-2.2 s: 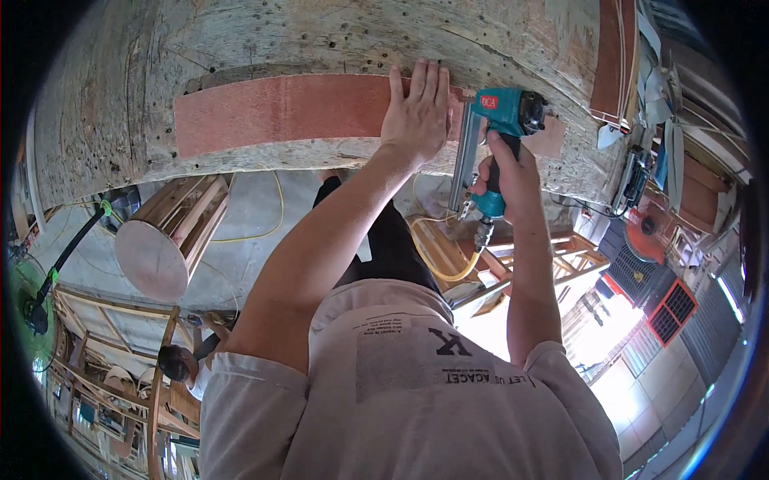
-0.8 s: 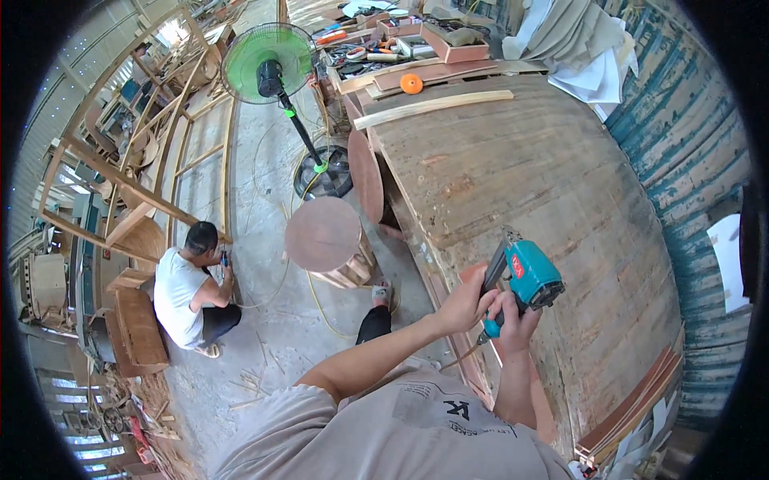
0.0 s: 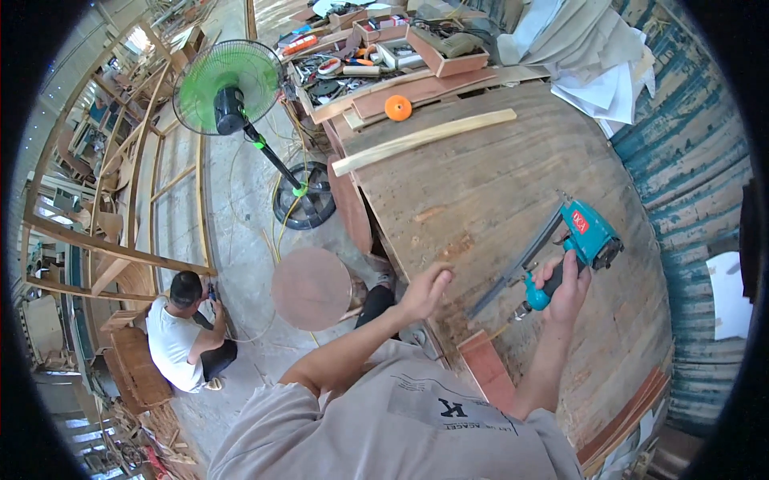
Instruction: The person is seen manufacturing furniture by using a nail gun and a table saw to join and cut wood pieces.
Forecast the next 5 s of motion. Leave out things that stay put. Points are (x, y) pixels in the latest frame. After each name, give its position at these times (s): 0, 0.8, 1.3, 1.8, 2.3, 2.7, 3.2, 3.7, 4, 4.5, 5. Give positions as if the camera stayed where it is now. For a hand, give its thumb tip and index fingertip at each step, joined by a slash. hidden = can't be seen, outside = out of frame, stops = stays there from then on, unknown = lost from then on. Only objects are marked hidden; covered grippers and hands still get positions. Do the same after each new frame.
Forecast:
teal pneumatic nail gun: (577, 246) (496, 216) (494, 226) (494, 223) (491, 242) (488, 228) (502, 199) (570, 266) (603, 340) (591, 419) (575, 424)
strip of metal staples: hidden hidden hidden hidden hidden outside (412, 37) (441, 278) (557, 292) (575, 412) hidden
left hand: (445, 273)/(449, 269) (378, 30)/(378, 31) (394, 16)/(395, 16) (386, 21)/(387, 20) (384, 20)/(384, 20) (387, 4)/(383, 3) (404, 29)/(402, 30) (441, 282)/(441, 280) (556, 294)/(558, 286) (575, 411)/(577, 407) (556, 448)/(550, 440)
right hand: (572, 250)/(558, 265) (489, 215)/(494, 226) (483, 225)/(489, 236) (481, 220)/(490, 231) (480, 242)/(486, 255) (479, 226)/(487, 237) (492, 199)/(492, 211) (565, 269)/(559, 268) (610, 353)/(592, 328) (593, 430)/(585, 410) (573, 434)/(582, 419)

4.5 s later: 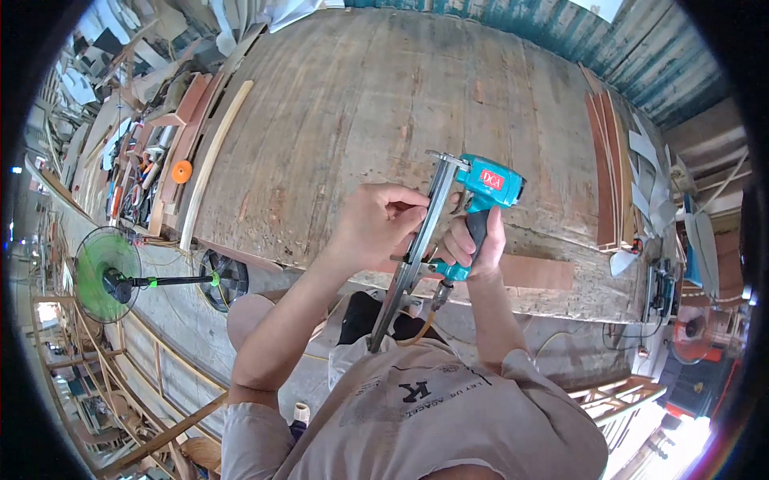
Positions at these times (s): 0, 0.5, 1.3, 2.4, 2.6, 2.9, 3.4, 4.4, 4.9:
teal pneumatic nail gun: (478, 199) (495, 219) (546, 268) (525, 271) (525, 269) (528, 271) (588, 279) (518, 267) (515, 266)
left hand: (420, 215)/(425, 208) (396, 277)/(397, 273) (481, 275)/(479, 249) (481, 276)/(484, 243) (485, 269)/(488, 246) (483, 274)/(504, 253) stops
right hand: (504, 205)/(455, 200) (514, 229)/(491, 207) (544, 268)/(534, 277) (523, 266)/(516, 277) (520, 269)/(513, 278) (522, 271)/(516, 280) (592, 270)/(586, 283) (514, 267)/(509, 276) (512, 265)/(508, 278)

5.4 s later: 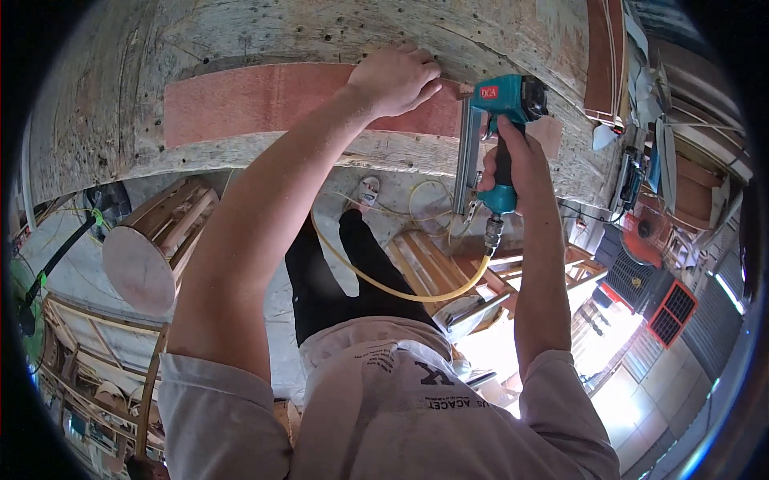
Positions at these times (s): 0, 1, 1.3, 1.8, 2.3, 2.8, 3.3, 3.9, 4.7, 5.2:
teal pneumatic nail gun: (502, 120) (498, 128) (498, 135) (497, 145) (496, 151) (516, 240) (535, 241) (521, 132) (485, 92) (487, 96)
long two-tone plywood strip: (336, 96) (336, 96) (336, 96) (336, 96) (336, 96) (395, 107) (403, 93) (379, 104) (332, 100) (332, 100)
left hand: (438, 83)/(428, 71) (437, 82)/(427, 70) (437, 82)/(427, 71) (437, 82)/(427, 71) (435, 82)/(424, 73) (413, 132)/(436, 78) (429, 83)/(411, 64) (425, 113)/(421, 60) (423, 93)/(426, 60) (425, 90)/(429, 59)
right hand: (500, 116)/(487, 137) (497, 125)/(482, 144) (493, 134)/(482, 152) (496, 140)/(480, 158) (491, 151)/(477, 164) (509, 246)/(502, 247) (526, 246)/(520, 246) (516, 134)/(503, 146) (481, 89)/(472, 108) (482, 92)/(477, 112)

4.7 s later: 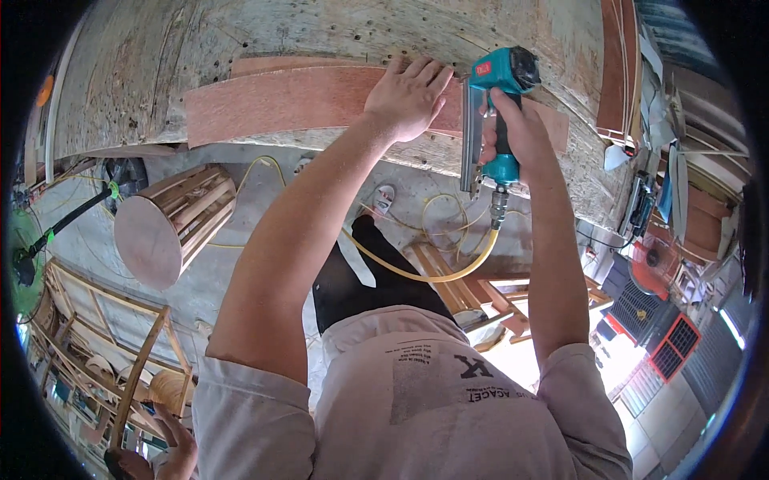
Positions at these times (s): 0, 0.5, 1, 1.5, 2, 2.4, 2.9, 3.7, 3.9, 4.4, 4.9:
teal pneumatic nail gun: (499, 96) (500, 100) (501, 106) (501, 116) (501, 123) (500, 134) (499, 142) (524, 196) (588, 198) (592, 176) (592, 176)
long two-tone plywood strip: (361, 96) (361, 96) (361, 96) (361, 96) (361, 96) (361, 96) (361, 96) (396, 96) (414, 94) (372, 91) (391, 110)
left hand: (442, 96)/(448, 67) (445, 94)/(450, 66) (447, 95)/(451, 66) (445, 93)/(450, 65) (444, 95)/(450, 65) (444, 94)/(451, 65) (445, 94)/(450, 65) (444, 111)/(445, 65) (424, 124)/(415, 70) (197, 118)/(179, 125) (197, 131)/(200, 123)
right hand: (495, 92)/(486, 111) (496, 95)/(491, 115) (498, 102)/(491, 123) (497, 113)/(489, 133) (497, 122)/(488, 143) (497, 133)/(486, 153) (496, 140)/(486, 159) (520, 199)/(518, 203) (576, 196)/(581, 194) (566, 155)/(564, 155) (549, 148)/(548, 145)

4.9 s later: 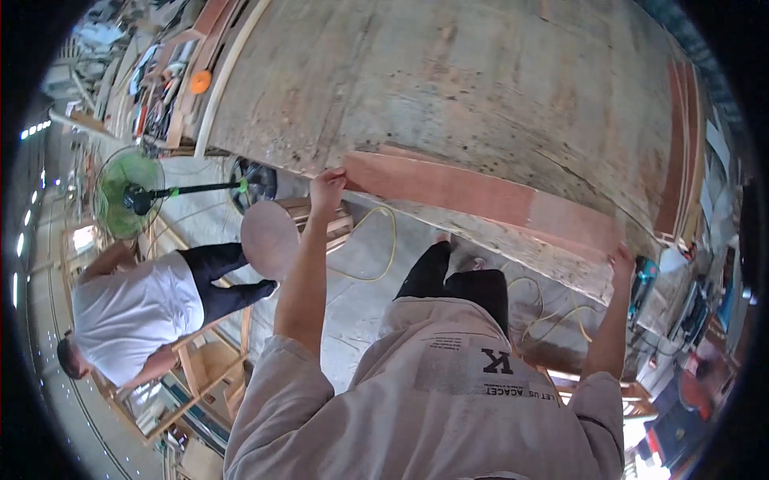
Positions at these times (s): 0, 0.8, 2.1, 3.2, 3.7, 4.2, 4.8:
long two-tone plywood strip: (487, 198) (616, 192) stops
plain reddish plywood strip: (415, 154) (489, 202) (481, 146) (485, 147) (493, 155) stops
left hand: (343, 178)/(345, 172) (365, 153)/(356, 152) (355, 142)/(349, 121) (360, 142)/(349, 108) (361, 136)/(382, 98) (494, 167)/(518, 122) (501, 171)/(526, 139)
right hand: (614, 247)/(613, 244) (608, 228)/(610, 238) (587, 200)/(598, 164) (590, 203)/(599, 164) unknown

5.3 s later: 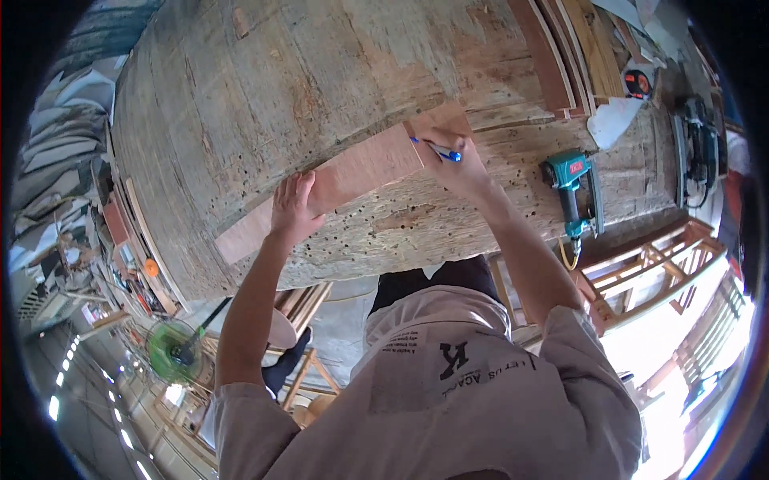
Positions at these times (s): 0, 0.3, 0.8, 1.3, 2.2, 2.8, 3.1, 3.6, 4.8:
long two-tone plywood strip: (440, 120) (440, 120) (440, 120) (337, 151) (555, 396) (554, 435) (558, 442) (584, 443) (565, 457)
plain reddish plywood strip: (330, 184) (336, 172) (288, 132) hidden hidden hidden hidden hidden hidden
blue and white pen: (437, 149) (490, 196) (490, 218) (500, 132) hidden hidden hidden hidden hidden
left hand: (319, 212)/(313, 172) (313, 207)/(309, 165) (322, 180)/(313, 137) (335, 163)/(324, 124) (536, 427)/(555, 420) (545, 453)/(554, 450) (549, 459)/(557, 456) (574, 461)/(581, 458) (563, 462)/(567, 459)
right hand: (425, 146)/(426, 144) (472, 200)/(474, 210) (470, 235)/(473, 229) (450, 346)/(450, 339) (445, 428)/(445, 425) (449, 438)/(448, 436) (468, 439)/(467, 438) (505, 452)/(505, 450) (551, 469)/(551, 468)

